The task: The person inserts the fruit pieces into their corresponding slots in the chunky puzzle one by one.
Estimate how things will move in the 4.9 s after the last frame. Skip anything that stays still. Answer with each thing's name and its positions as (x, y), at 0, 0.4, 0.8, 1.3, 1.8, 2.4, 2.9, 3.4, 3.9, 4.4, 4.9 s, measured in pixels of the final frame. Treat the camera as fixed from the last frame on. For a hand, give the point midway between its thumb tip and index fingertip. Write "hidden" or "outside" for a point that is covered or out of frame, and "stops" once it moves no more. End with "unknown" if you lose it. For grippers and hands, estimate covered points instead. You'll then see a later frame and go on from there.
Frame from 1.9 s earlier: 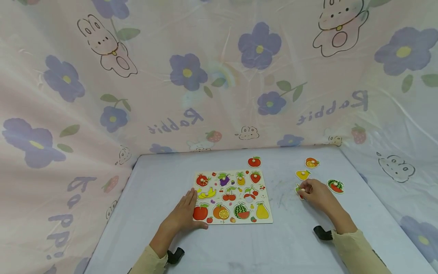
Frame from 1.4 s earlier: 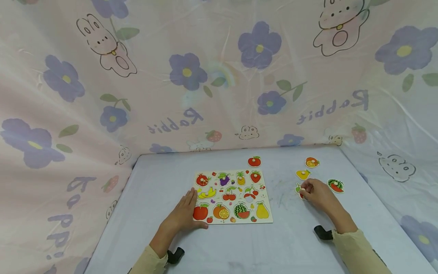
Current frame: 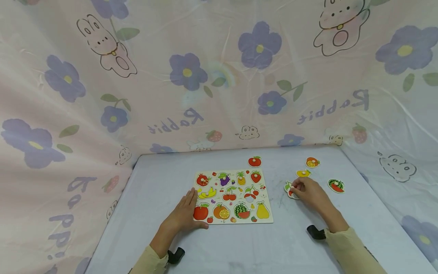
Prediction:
lychee puzzle piece: (292, 191) (285, 190) (279, 191) (270, 192) (262, 193) (255, 195) (251, 195) stops
right hand: (295, 191) (288, 191) (282, 191) (274, 191) (267, 192) (259, 193) (255, 194) stops

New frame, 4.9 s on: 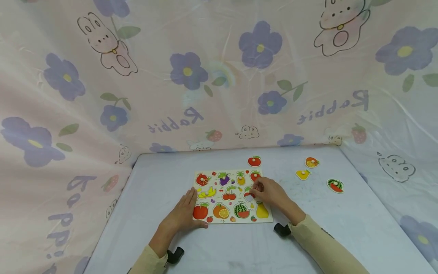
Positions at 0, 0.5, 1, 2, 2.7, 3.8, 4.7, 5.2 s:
red apple puzzle piece: (255, 161) (255, 161) (255, 161) (254, 161) (254, 162) (254, 162) (250, 163) (244, 166)
right hand: (255, 193) (259, 179) (261, 169) (257, 161) (256, 161) (257, 161) (253, 162) (247, 166)

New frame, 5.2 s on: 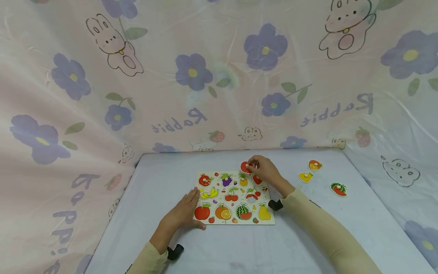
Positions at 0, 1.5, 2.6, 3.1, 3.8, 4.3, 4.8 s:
red apple puzzle piece: (247, 167) (228, 183) (216, 199) (211, 204) (208, 208) (204, 211) (202, 211)
right hand: (250, 167) (230, 184) (217, 199) (213, 204) (208, 208) (205, 210) (203, 212)

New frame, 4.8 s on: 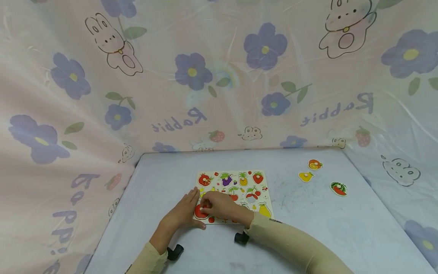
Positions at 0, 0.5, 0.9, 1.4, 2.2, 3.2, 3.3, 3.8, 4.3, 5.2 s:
right hand: (202, 211) (202, 212) (203, 212) (209, 211) (226, 202) (256, 187) (260, 186) (280, 177) (297, 168) (322, 163)

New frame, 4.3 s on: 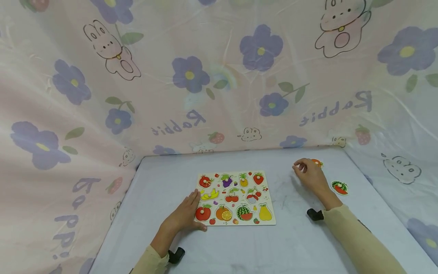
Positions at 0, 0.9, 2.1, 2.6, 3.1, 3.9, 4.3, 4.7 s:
orange fruit puzzle piece: (317, 163) (315, 164) (314, 164) (314, 164) (312, 163) (299, 161) (290, 164) (281, 167)
right hand: (297, 168) (322, 163) (321, 165) (320, 166) (318, 163) (304, 162) (294, 163) (285, 167)

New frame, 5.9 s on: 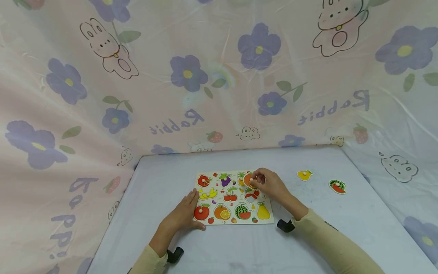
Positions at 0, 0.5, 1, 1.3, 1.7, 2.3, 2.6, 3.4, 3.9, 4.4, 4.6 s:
orange fruit puzzle piece: (250, 180) (243, 187) (235, 195) (230, 199) (227, 205) (223, 210) stops
right hand: (254, 182) (246, 188) (237, 197) (232, 201) (228, 207) (225, 211) (223, 212) (223, 214) (224, 214) (230, 214) (233, 212)

